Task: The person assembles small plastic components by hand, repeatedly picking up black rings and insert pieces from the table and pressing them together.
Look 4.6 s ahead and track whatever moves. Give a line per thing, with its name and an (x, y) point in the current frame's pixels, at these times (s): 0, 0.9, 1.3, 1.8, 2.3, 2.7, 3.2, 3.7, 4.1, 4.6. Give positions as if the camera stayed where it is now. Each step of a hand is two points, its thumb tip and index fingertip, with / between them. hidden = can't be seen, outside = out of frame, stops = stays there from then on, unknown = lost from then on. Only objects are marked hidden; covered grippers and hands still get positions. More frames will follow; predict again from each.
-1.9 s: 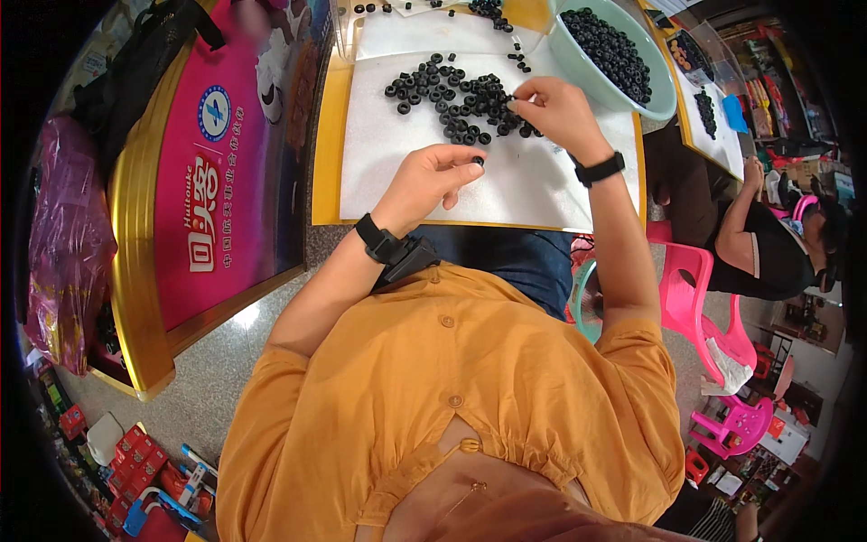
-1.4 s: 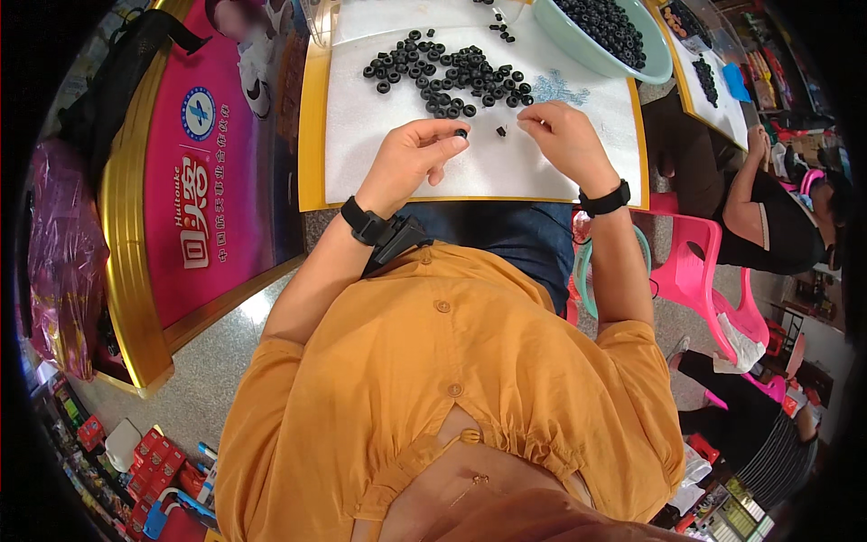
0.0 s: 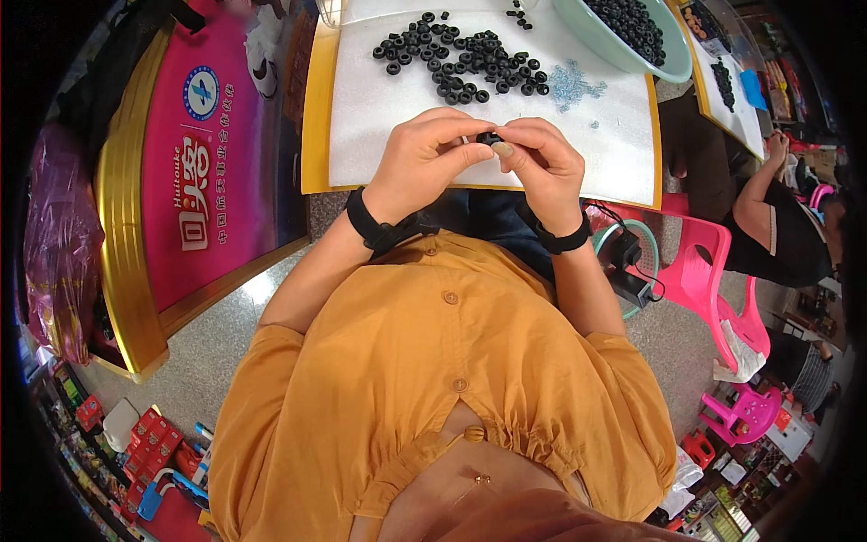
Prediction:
black plastic cap: (484, 138) (494, 173) (486, 159) (483, 154) (483, 151) (485, 152) (489, 154) (494, 154) stops
small black plastic insert: (496, 141) (500, 175) (493, 160) (491, 156) (490, 153) (492, 151) (495, 155) (500, 155) stops
left hand: (485, 151)/(490, 130) (491, 183)/(506, 163) (486, 169)/(497, 149) (486, 169)/(499, 142) (488, 166)/(497, 138) (493, 167)/(499, 135) (494, 167)/(496, 139) (499, 164)/(503, 141) stops
right hand: (502, 148)/(499, 133) (506, 172)/(487, 168) (504, 151)/(484, 156) (504, 145)/(479, 156) (505, 146)/(490, 150) (505, 150)/(501, 151) (508, 139)/(491, 161) (507, 147)/(508, 155) (510, 146)/(509, 155) (518, 148)/(509, 157)

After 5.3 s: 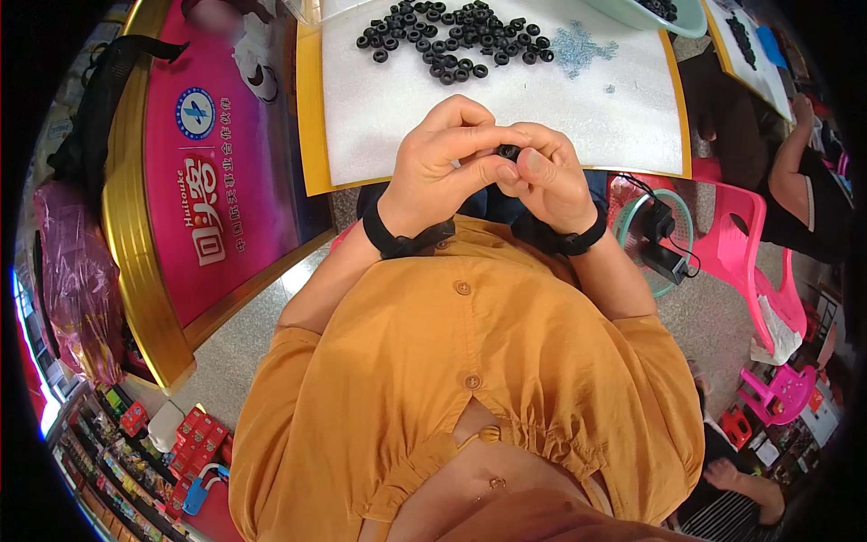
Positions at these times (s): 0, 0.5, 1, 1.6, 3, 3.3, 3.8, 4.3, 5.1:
black plastic cap: (507, 152) (503, 154) (497, 142) (498, 134) hidden hidden hidden hidden hidden
small black plastic insert: (513, 153) (511, 147) (509, 142) (502, 134) hidden hidden hidden hidden hidden
left hand: (511, 169)/(521, 137) (507, 168)/(521, 134) (499, 159)/(505, 128) (498, 149)/(494, 121) (491, 130)/(487, 117) (490, 130)/(489, 116) (489, 131)/(487, 118) (489, 128)/(490, 116) (458, 93)/(453, 66)
right hand: (527, 149)/(491, 146) (527, 141)/(491, 150) (528, 124)/(495, 143) (515, 119)/(521, 127) (409, 3)/(398, 1) (431, 2)/(423, 1) (420, 50)/(406, 36) outside (457, 2)/(468, 27)

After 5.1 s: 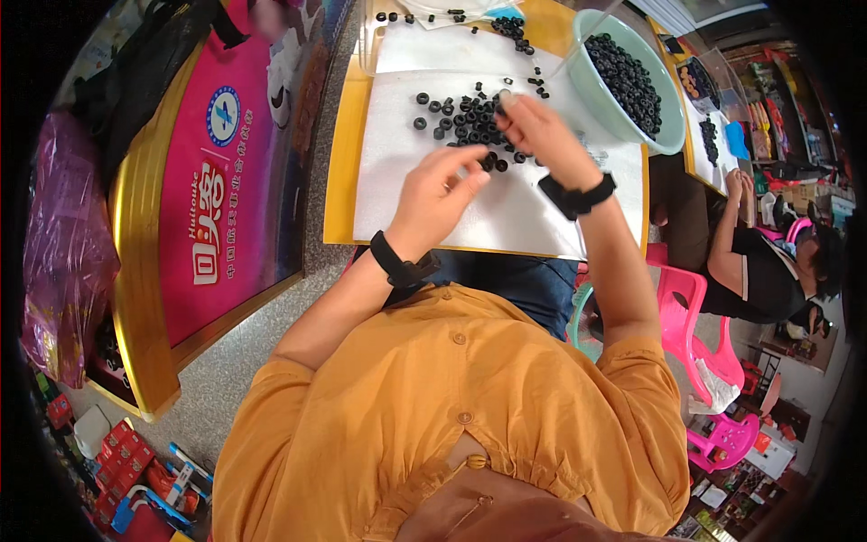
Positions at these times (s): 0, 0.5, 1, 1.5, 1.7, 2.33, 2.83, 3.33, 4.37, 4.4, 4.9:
black plastic cap: hidden (491, 191) (485, 188) (486, 192) (484, 192) (490, 188) (492, 188) (480, 169) (477, 169) (478, 169) (490, 187)
small black plastic insert: hidden hidden hidden hidden hidden hidden hidden (510, 81) hidden hidden (496, 186)
left hand: (484, 180)/(486, 156) (493, 201)/(495, 179) (487, 198)/(491, 174) (486, 203)/(492, 180) (487, 202)/(492, 179) (490, 199)/(495, 178) (490, 194)/(495, 188) (478, 175)/(485, 165) (483, 179)/(486, 163) (483, 180)/(486, 163) (491, 201)/(492, 179)
right hand: (504, 98)/(501, 120) (501, 179)/(489, 198) (583, 198)/(582, 184) (597, 146)/(594, 139) (593, 151)/(591, 143) (523, 186)/(523, 176) (512, 195)/(501, 180) (518, 84)/(517, 80) (515, 117)/(511, 113) (513, 134)/(507, 128) (505, 188)/(500, 182)

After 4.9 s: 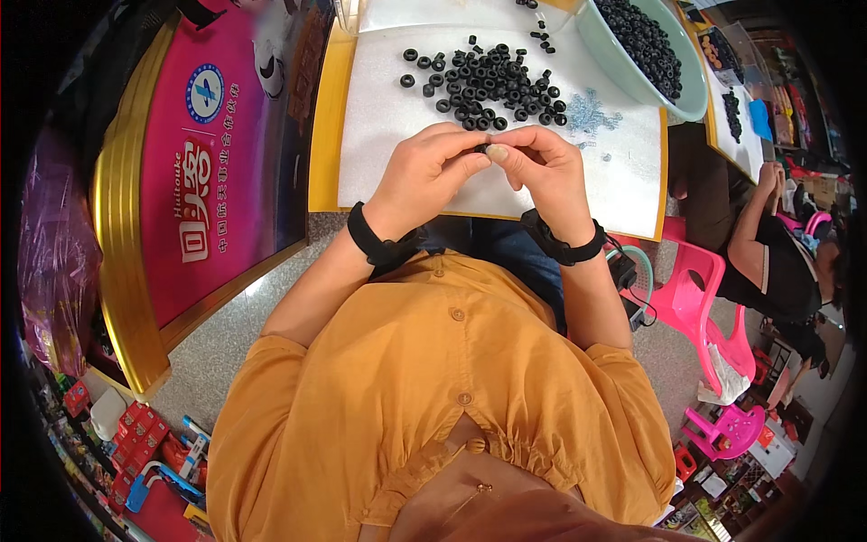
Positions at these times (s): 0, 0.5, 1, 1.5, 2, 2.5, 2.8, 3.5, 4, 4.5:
black plastic cap: (482, 148) (485, 150) (490, 169) (490, 165) (490, 165) (521, 138) hidden hidden hidden hidden
small black plastic insert: (489, 146) (495, 152) (498, 171) (498, 167) (511, 153) (524, 139) hidden hidden hidden hidden
left hand: (484, 162)/(485, 139) (484, 159)/(489, 139) (492, 178)/(501, 157) (488, 175)/(500, 156) (493, 177)/(498, 157) (490, 167)/(496, 147) (488, 155)/(496, 140) (482, 145)/(487, 132) (478, 141)/(483, 130) (475, 139)/(483, 128)
right hand: (498, 148)/(494, 141) (513, 142)/(498, 142) (507, 157)/(486, 166) (512, 156)/(481, 167) (506, 156)/(494, 172) (544, 129)/(531, 136) (652, 59)/(659, 43) (516, 43)/(515, 40) (517, 59)/(510, 47) (508, 62)/(511, 51)

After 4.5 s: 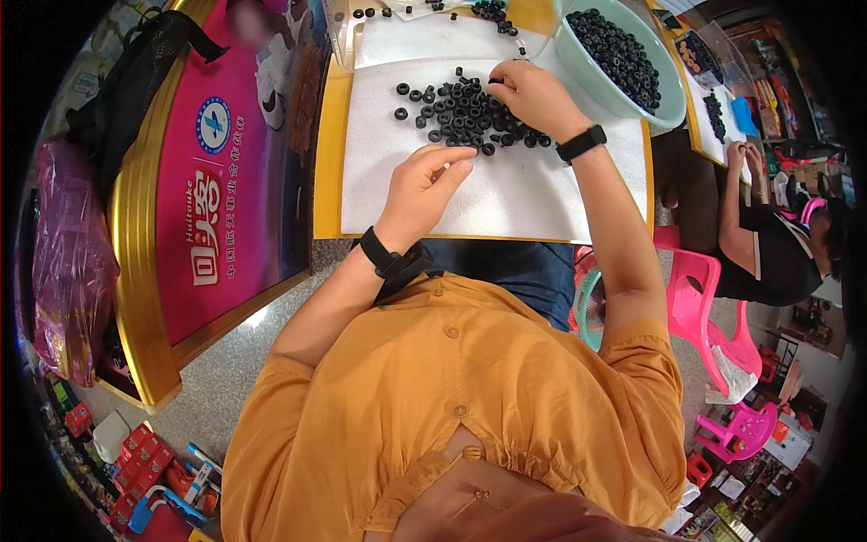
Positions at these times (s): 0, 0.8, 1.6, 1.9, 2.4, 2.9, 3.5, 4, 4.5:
black plastic cap: (493, 81) (485, 188) (485, 187) (491, 192) (476, 168) (469, 159) (475, 174) (479, 183) (483, 187)
left hand: (466, 165)/(473, 154) (480, 195)/(496, 182) (488, 195)/(496, 186) (484, 191)/(497, 189) (476, 173)/(487, 166) (469, 165)/(479, 156) (482, 187)/(483, 165) (486, 194)/(483, 173) (484, 196)/(485, 173)
right hand: (493, 89)/(495, 79) (584, 164)/(578, 155) (501, 190)/(498, 180) (501, 198)/(497, 182) (520, 106)/(512, 96) (515, 78)/(514, 74) (496, 168)/(489, 165) (501, 170)/(496, 177) (504, 173)/(484, 194)

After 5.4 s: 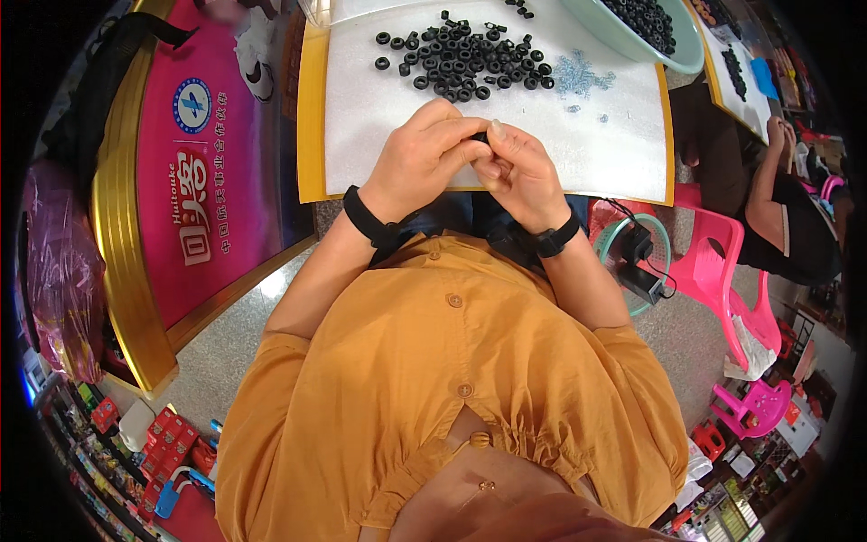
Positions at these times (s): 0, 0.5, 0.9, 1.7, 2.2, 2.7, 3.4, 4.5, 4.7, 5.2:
black plastic cap: (478, 137) (483, 140) (488, 143) (482, 137) (513, 118) hidden hidden hidden hidden hidden
small black plastic insert: (485, 137) (488, 141) (498, 143) (492, 138) (517, 120) hidden hidden hidden hidden hidden
black plastic cap: hidden hidden hidden hidden hidden hidden (468, 19) (475, 127) (475, 128) (484, 131)
tiny translucent blue ring: hidden hidden hidden hidden hidden hidden hidden hidden (585, 96) (499, 126)
left hand: (481, 147)/(485, 125) (480, 150)/(486, 130) (486, 156)/(490, 133) (477, 148)/(483, 124) (484, 150)/(488, 114) (476, 131)/(478, 111) (468, 122)/(472, 109) (474, 143)/(475, 121) (473, 142)/(473, 121) (481, 144)/(481, 125)
right hand: (498, 121)/(478, 139) (505, 121)/(481, 143) (511, 122)/(490, 149) (507, 120)/(477, 143) (540, 102)/(508, 109) (561, 4)/outside (479, 24)/(481, 18) (593, 99)/(592, 96) (594, 100)/(595, 94) (517, 128)/(512, 119)

